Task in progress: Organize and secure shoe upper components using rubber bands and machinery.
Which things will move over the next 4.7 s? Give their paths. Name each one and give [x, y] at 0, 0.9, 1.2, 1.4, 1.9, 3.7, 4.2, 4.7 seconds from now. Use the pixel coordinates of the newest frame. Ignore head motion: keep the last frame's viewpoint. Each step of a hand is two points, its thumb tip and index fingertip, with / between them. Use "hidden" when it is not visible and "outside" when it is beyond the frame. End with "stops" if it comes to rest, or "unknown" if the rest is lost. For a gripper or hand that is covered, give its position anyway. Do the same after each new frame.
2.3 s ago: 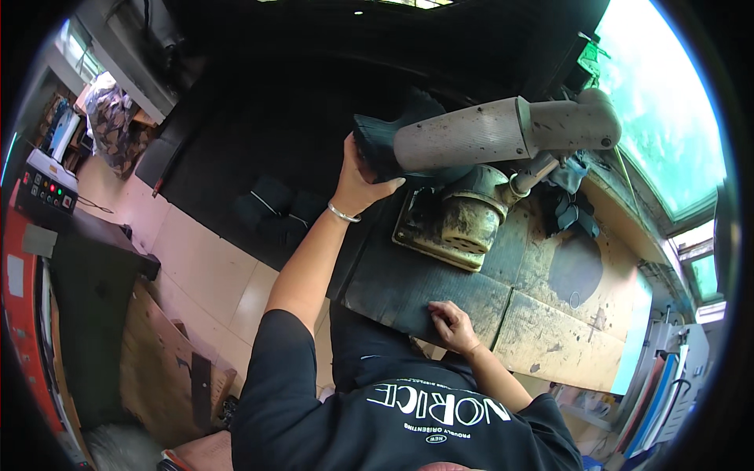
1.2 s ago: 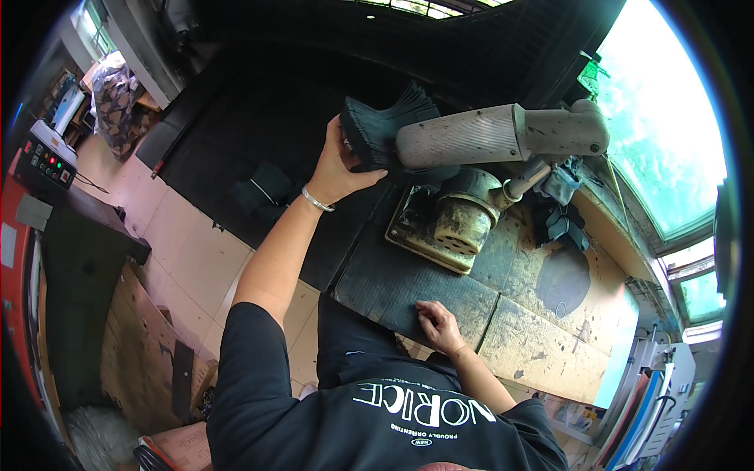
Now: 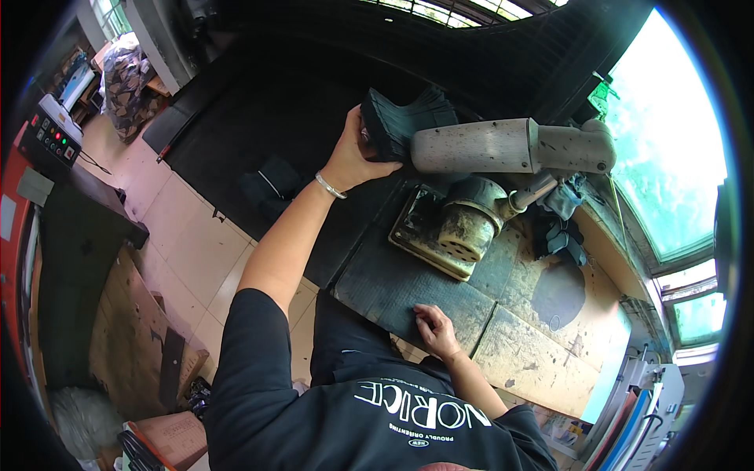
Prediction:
thick stack of black shoe upper pieces: [398, 125] [377, 123] [367, 120] [355, 125] [381, 278] [361, 106] [355, 113] [387, 285]
left hand: [398, 167]/[376, 105] [371, 164]/[346, 95] [357, 160]/[332, 90] [343, 166]/[317, 97] [372, 296]/[353, 238] [359, 144]/[323, 75] [353, 150]/[315, 84] [371, 309]/[355, 250]

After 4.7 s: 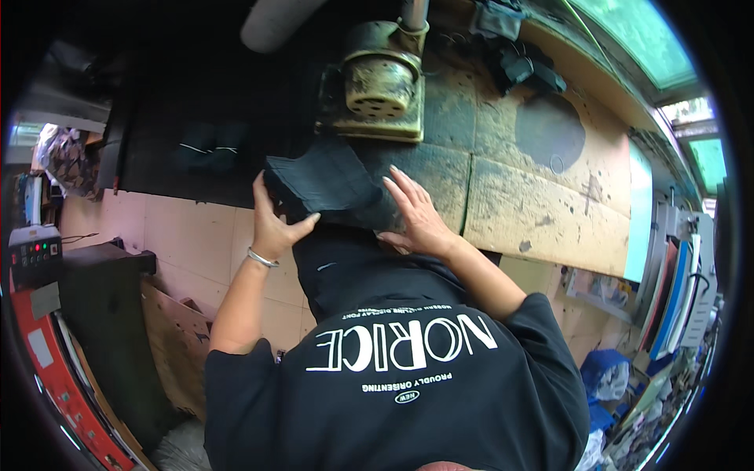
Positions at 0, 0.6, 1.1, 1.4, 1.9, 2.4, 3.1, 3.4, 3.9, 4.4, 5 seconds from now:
thick stack of black shoe upper pieces: [323, 183] [403, 174] [403, 167] [400, 166] [406, 166] [398, 168] [454, 166] [457, 171] [418, 187] [408, 185] [409, 199]
white rubber band: [557, 164] [557, 164] [557, 164] [557, 164] [557, 164] [557, 164] [557, 164] [559, 164] [561, 165] [534, 164] [479, 166]
left hand: [317, 214]/[274, 165] [389, 203]/[376, 145] [390, 194]/[373, 136] [392, 194]/[371, 136] [389, 189]/[371, 136] [388, 201]/[374, 143] [446, 216]/[427, 147] [447, 206]/[446, 165] [402, 200]/[429, 182] [383, 197]/[426, 180] [393, 223]/[402, 188]
right hand: [388, 232]/[391, 179] [441, 201]/[429, 136] [436, 195]/[431, 142] [428, 196]/[431, 142] [397, 196]/[399, 148] [402, 202]/[406, 140] [449, 185]/[440, 157] [447, 188]/[440, 164] [533, 170]/[540, 163] [440, 176]/[439, 179] [476, 173]/[454, 151]

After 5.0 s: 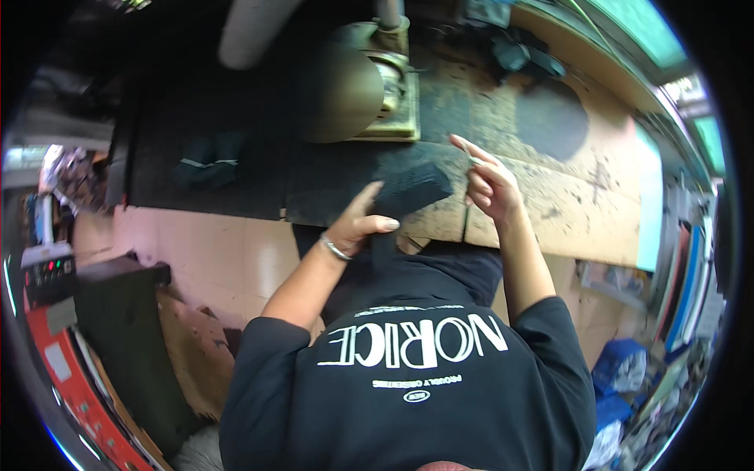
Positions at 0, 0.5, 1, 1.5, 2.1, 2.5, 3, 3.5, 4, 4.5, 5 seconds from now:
thick stack of black shoe upper pieces: [406, 198] [376, 171] [380, 183] [427, 240] [411, 175] [408, 170] [424, 191] [435, 187] [425, 177] [417, 183] [412, 178]
white rubber band: [474, 160] [395, 200] [388, 196] [441, 231] [414, 175] [411, 171] [427, 177] [436, 178] [431, 174] [418, 178] [411, 174]
left hand: [391, 224]/[400, 187] [384, 203]/[345, 156] [393, 216]/[343, 170] [387, 260]/[409, 202] [401, 207]/[384, 150] [405, 201]/[372, 153] [408, 202]/[409, 186] [422, 200]/[406, 175] [417, 201]/[380, 161] [412, 210]/[387, 164] [409, 208]/[380, 155]
right hand: [474, 167]/[451, 146] [455, 259]/[424, 232] [434, 203]/[415, 180] [441, 195]/[421, 159] [425, 206]/[415, 207] [428, 199]/[430, 193] [426, 189]/[431, 185] [433, 204]/[437, 203] [434, 204]/[440, 201] [429, 194]/[429, 192] [429, 195]/[428, 194]

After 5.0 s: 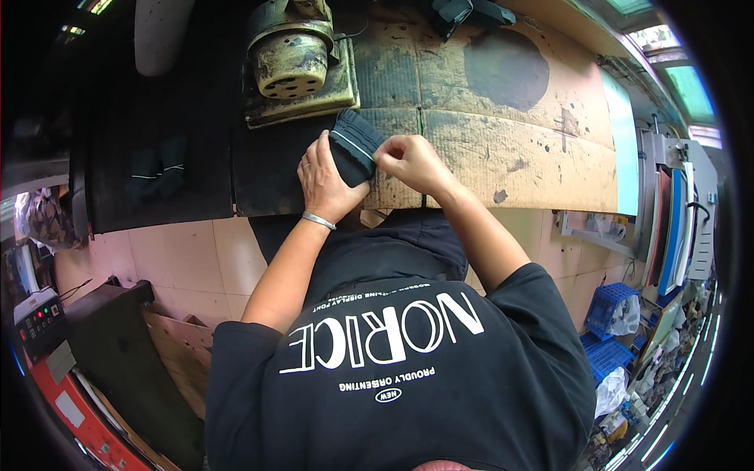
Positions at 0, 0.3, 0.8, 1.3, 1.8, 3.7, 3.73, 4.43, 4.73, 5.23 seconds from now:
thick stack of black shoe upper pieces: [355, 148] [355, 143] [293, 168] [225, 198] [143, 104] [165, 98] stops
slim banded bundle of black shoe pieces: [172, 166] [172, 166] [172, 166] [172, 166] hidden [333, 147] [332, 146] [337, 150] [343, 147] [347, 155]
white rubber band: [353, 145] [352, 145] [282, 162] [211, 197] [133, 108] [144, 104] stops
left hand: [363, 181]/[323, 130] [363, 174]/[317, 126] [277, 169]/[303, 158] [237, 199]/[248, 180] [155, 96]/[173, 93] [334, 175]/[318, 148] [331, 175]/[314, 148] [330, 179]/[321, 143] [329, 178]/[323, 140] [336, 181]/[329, 143]
right hand: [381, 163]/[381, 162] [380, 130]/[374, 114] [330, 193]/[320, 161] [274, 209]/[274, 164] [325, 200]/[315, 192] [344, 165]/[347, 159] [347, 165]/[353, 157] [349, 155]/[353, 155] [359, 157]/[359, 162] [372, 132]/[374, 137]

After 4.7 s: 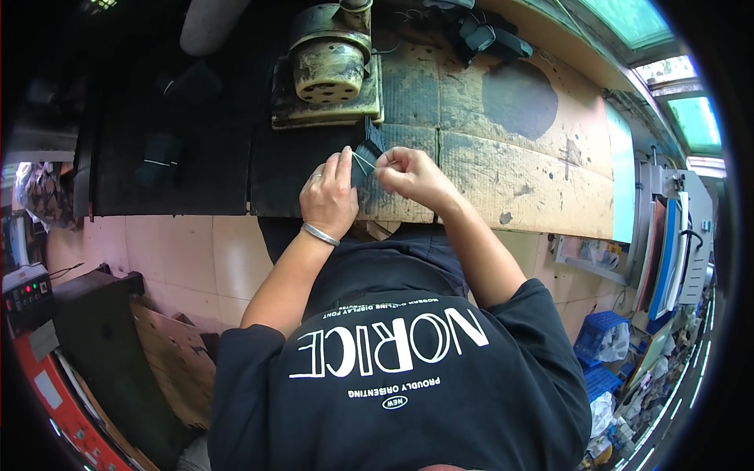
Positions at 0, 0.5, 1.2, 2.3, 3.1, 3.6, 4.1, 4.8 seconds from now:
slim banded bundle of black shoe pieces: [365, 157] [369, 165] [363, 159] [374, 166] [368, 169] [366, 176] [367, 176] [347, 166]
left hand: [347, 185]/[347, 148] [354, 189]/[353, 151] [352, 179]/[351, 143] [353, 187]/[360, 155] [352, 191]/[347, 160] [365, 193]/[361, 161] [363, 191]/[362, 161] [341, 168]/[343, 162]
right hand: [380, 167]/[379, 173] [393, 146]/[393, 151] [396, 156]/[395, 138] [388, 167]/[382, 166] [408, 158]/[411, 146] [378, 192]/[368, 157] [384, 190]/[376, 161] [384, 148]/[383, 136]

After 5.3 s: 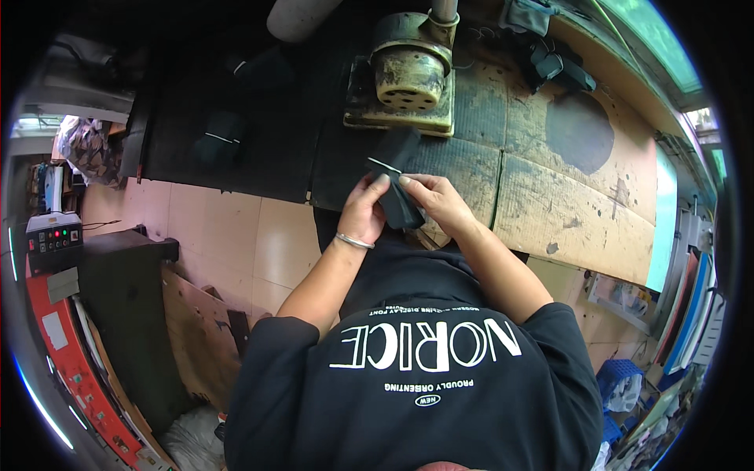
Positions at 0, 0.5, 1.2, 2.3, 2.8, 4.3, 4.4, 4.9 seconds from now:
slim banded bundle of black shoe pieces: [392, 174] [392, 173] [403, 163] [254, 67] hidden hidden hidden hidden
wide banded bundle of black shoe pieces: [556, 67] [556, 67] [556, 67] [556, 67] [549, 60] [521, 186] [523, 191] [525, 181]
left hand: [384, 179]/[388, 169] [374, 175]/[390, 171] [400, 200]/[383, 158] [239, 61]/[252, 83] [313, 156]/[313, 152] [474, 205]/[503, 137] [476, 215]/[507, 152] [491, 207]/[505, 152]
right hand: [402, 181]/[396, 184] [403, 171]/[407, 168] [394, 183]/[398, 177] [424, 199]/[417, 192] [539, 68]/[540, 82] [500, 215]/[517, 156] [503, 217]/[514, 164] [510, 183]/[511, 188]

